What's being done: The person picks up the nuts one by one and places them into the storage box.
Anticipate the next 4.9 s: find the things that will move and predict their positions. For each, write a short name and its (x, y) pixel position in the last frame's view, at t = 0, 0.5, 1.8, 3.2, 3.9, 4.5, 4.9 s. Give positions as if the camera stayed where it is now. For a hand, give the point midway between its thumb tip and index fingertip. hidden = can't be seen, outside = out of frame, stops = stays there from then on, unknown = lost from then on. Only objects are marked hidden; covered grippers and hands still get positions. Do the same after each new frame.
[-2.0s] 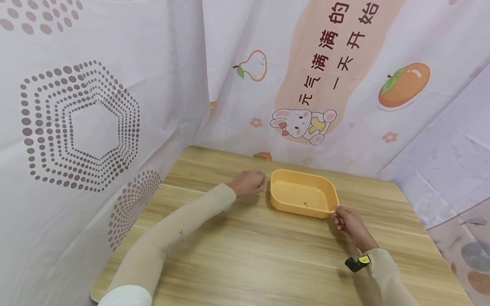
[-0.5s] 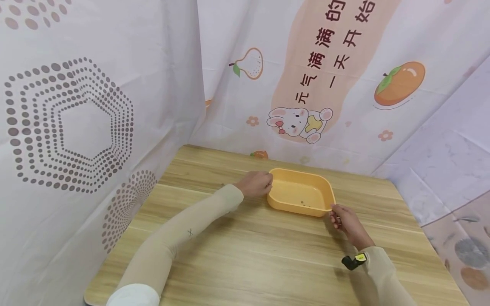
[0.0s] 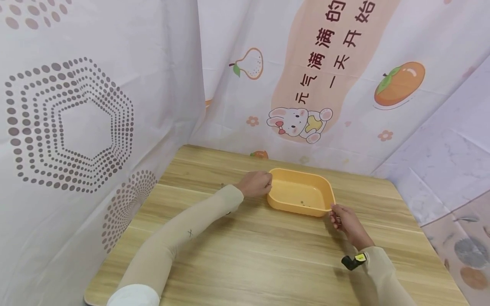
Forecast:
left hand: (267, 187) (266, 187) (235, 188) (218, 189) stops

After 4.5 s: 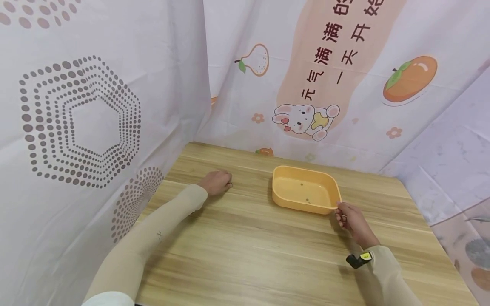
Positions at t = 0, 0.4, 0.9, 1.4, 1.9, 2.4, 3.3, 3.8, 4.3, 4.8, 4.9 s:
small metal nut: hidden hidden hidden (229, 182) (228, 183) (230, 182) (233, 180) (236, 180) (240, 179) stops
left hand: (227, 187) (226, 186) (224, 186) (224, 186) (223, 186) (225, 185) (227, 182) (232, 182) (236, 181) stops

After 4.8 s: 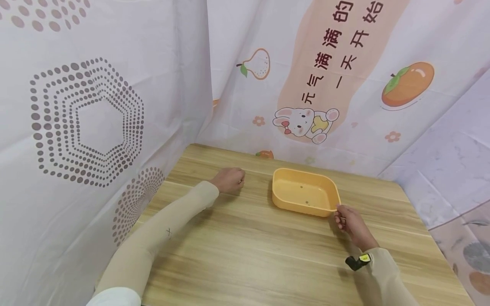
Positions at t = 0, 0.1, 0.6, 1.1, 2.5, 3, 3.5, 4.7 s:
small metal nut: (242, 180) (243, 180) (247, 179) (252, 180) (266, 179) (270, 180) hidden (294, 185)
left hand: (239, 183) (239, 183) (244, 182) (249, 182) (263, 182) (268, 183) stops

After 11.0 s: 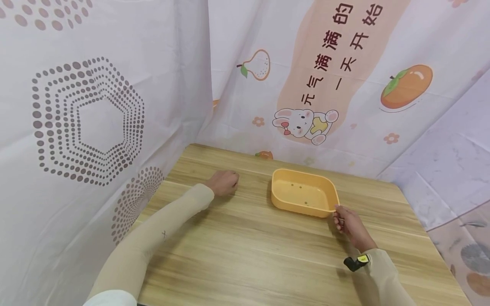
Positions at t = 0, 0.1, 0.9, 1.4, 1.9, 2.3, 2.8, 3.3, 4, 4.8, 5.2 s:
small metal nut: (235, 184) (236, 184) (241, 182) (247, 181) (252, 180) (258, 179) (264, 179) (268, 180) hidden hidden (290, 190)
left hand: (231, 186) (232, 185) (237, 183) (242, 182) (248, 181) (254, 181) (259, 182) (264, 183) (269, 184) stops

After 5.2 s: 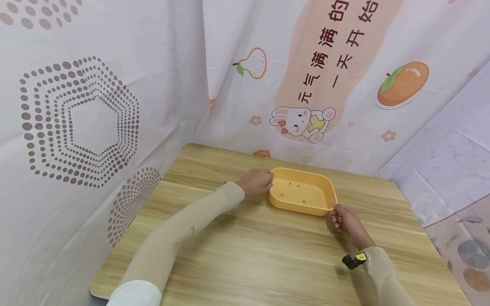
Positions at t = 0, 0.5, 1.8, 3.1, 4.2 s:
left hand: (269, 184) (262, 185) (228, 187) stops

